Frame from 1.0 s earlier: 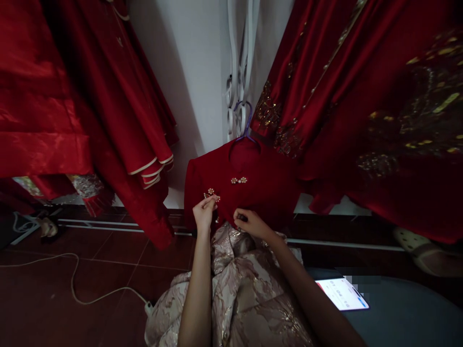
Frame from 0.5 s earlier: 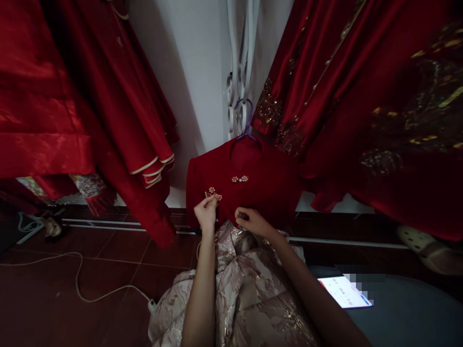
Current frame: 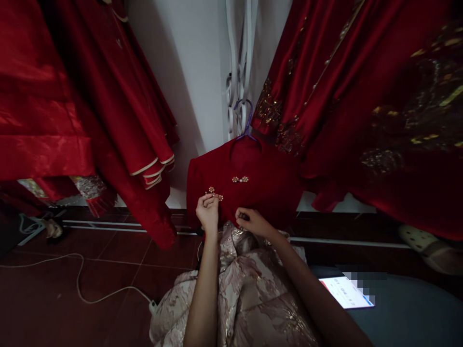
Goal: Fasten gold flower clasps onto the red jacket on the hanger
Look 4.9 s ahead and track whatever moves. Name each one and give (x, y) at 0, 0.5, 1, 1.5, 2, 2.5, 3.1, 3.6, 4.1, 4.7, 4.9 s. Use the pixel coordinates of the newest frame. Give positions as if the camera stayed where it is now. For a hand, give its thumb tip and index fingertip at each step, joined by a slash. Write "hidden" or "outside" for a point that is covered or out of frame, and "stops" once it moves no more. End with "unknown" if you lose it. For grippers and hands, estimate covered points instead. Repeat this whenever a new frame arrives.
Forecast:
red jacket with gold flower clasps: (244, 184) (249, 184) (251, 185) (257, 188) (254, 163) (210, 228) stops
pink brocade dress: (245, 283) (245, 283) (245, 283) (245, 283) (245, 283) (256, 273) (253, 271) (257, 277) (254, 274) (262, 286) (259, 279)
left hand: (217, 197)/(214, 195) (244, 184)/(242, 178) (246, 180)/(248, 181) (224, 171)/(223, 158) (193, 160)/(193, 156) (198, 189)/(198, 183) (197, 178)/(192, 188) (256, 188)/(253, 191) (253, 203)/(251, 203) (254, 191)/(256, 193) (205, 181)/(208, 184)
right hand: (240, 222)/(240, 223) (243, 222)/(242, 223) (248, 223)/(244, 222) (246, 168)/(246, 164) (277, 156)/(287, 165) (291, 159)/(287, 162) (309, 172)/(307, 172) (311, 165)/(309, 163) (330, 165)/(330, 163) (300, 153)/(296, 153) (299, 151)/(297, 153)

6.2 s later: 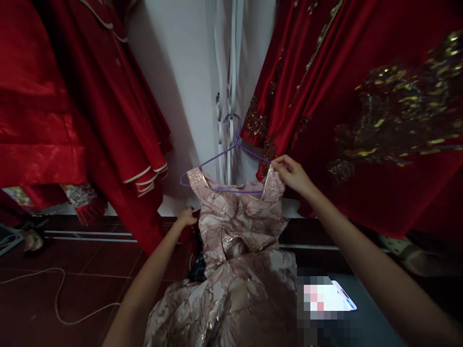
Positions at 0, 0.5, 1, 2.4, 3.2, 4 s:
red jacket with gold flower clasps: (190, 232) (184, 211) (188, 212) (198, 197) (215, 193) (230, 182)
pink brocade dress: (241, 272) (241, 272) (243, 273) (237, 288) stops
left hand: (199, 210)/(195, 208) (178, 180)/(181, 186) (210, 154)/(207, 155) (214, 163)/(209, 169) (217, 168)/(215, 171) (222, 176)/(220, 172)
right hand: (273, 163)/(273, 166) (273, 163)/(273, 166) (276, 166)/(278, 168) (229, 179)/(226, 181) (321, 171)/(316, 162) (234, 192)/(235, 187)

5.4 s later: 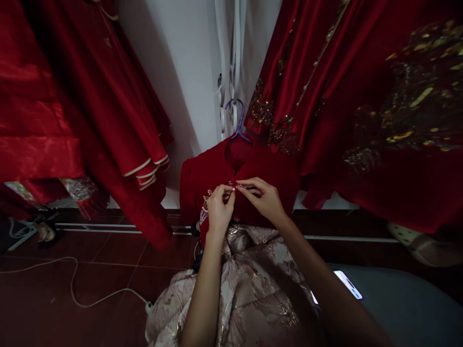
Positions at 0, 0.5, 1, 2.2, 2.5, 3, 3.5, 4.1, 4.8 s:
left hand: (234, 194)/(235, 192) (238, 195)/(238, 192) (237, 195)/(239, 192) (237, 196)/(239, 195) (236, 196)/(239, 195) (236, 196)/(239, 195) (238, 199)/(240, 189) (231, 204)/(233, 197) (234, 203)/(233, 196)
right hand: (242, 190)/(237, 183) (244, 191)/(239, 181) (242, 192)/(238, 180) (240, 194)/(236, 181) (240, 194)/(236, 181) (240, 194)/(235, 182) (241, 188)/(246, 179) (241, 213)/(247, 201) (248, 206)/(245, 204)

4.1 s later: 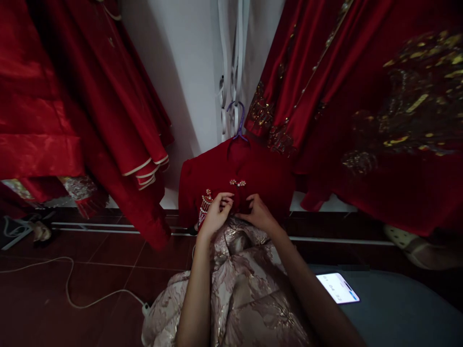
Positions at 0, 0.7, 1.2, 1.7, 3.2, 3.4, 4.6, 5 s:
left hand: (231, 205)/(233, 198) (233, 204)/(233, 197) (239, 221)/(236, 198) (207, 202)/(204, 195) (212, 199)/(209, 193) (212, 199)/(209, 194) (223, 229)/(216, 213) (220, 213)/(218, 208)
right hand: (240, 214)/(246, 202) (247, 207)/(243, 206) (253, 203)/(254, 195) (227, 217)/(229, 202) (216, 196)/(214, 191) (215, 196)/(213, 192) (243, 219)/(242, 217) (239, 217)/(241, 214)

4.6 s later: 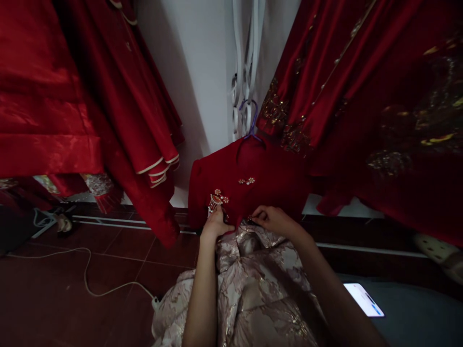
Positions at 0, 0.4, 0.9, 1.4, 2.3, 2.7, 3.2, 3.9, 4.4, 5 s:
left hand: (233, 229)/(226, 213) (231, 213)/(229, 208) (236, 215)/(232, 214) (234, 215)/(232, 212) (236, 220)/(233, 218) (237, 217)/(233, 219) (232, 214)/(233, 214) (230, 218)/(234, 217) stops
right hand: (254, 220)/(254, 218) (250, 218)/(252, 215) (240, 214)/(242, 212) (242, 210)/(243, 207) (242, 212)/(241, 210) (241, 212)/(240, 210) (243, 213)/(241, 209) (247, 220)/(248, 208) (240, 220)/(242, 215) (240, 219)/(242, 215)

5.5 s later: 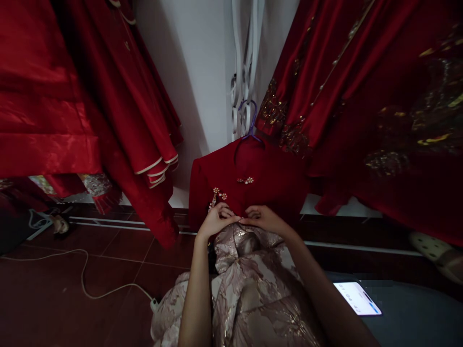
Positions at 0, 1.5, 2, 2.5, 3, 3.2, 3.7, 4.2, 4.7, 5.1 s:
red jacket with gold flower clasps: (246, 184) (250, 186) (251, 185) (250, 186) (250, 160) (249, 169) (205, 228) stops
pink brocade dress: (245, 283) (245, 283) (245, 283) (245, 283) (245, 283) (245, 283) (262, 269) (262, 269) (263, 274) (259, 274)
left hand: (237, 217)/(233, 211) (250, 185)/(247, 181) (249, 180)/(253, 178) (227, 168)/(230, 154) (203, 168)/(203, 153) (190, 167)/(193, 166) (206, 166)/(208, 164) (200, 172)/(197, 182) (256, 195)/(255, 196) (256, 211)/(253, 209)
right hand: (242, 224)/(244, 219) (253, 231)/(254, 225) (254, 225)/(252, 221) (255, 162)/(257, 157) (277, 160)/(287, 164) (286, 167)/(298, 175) (297, 160)/(293, 163) (320, 160)/(318, 163) (315, 182)/(313, 183) (341, 173)/(340, 174)

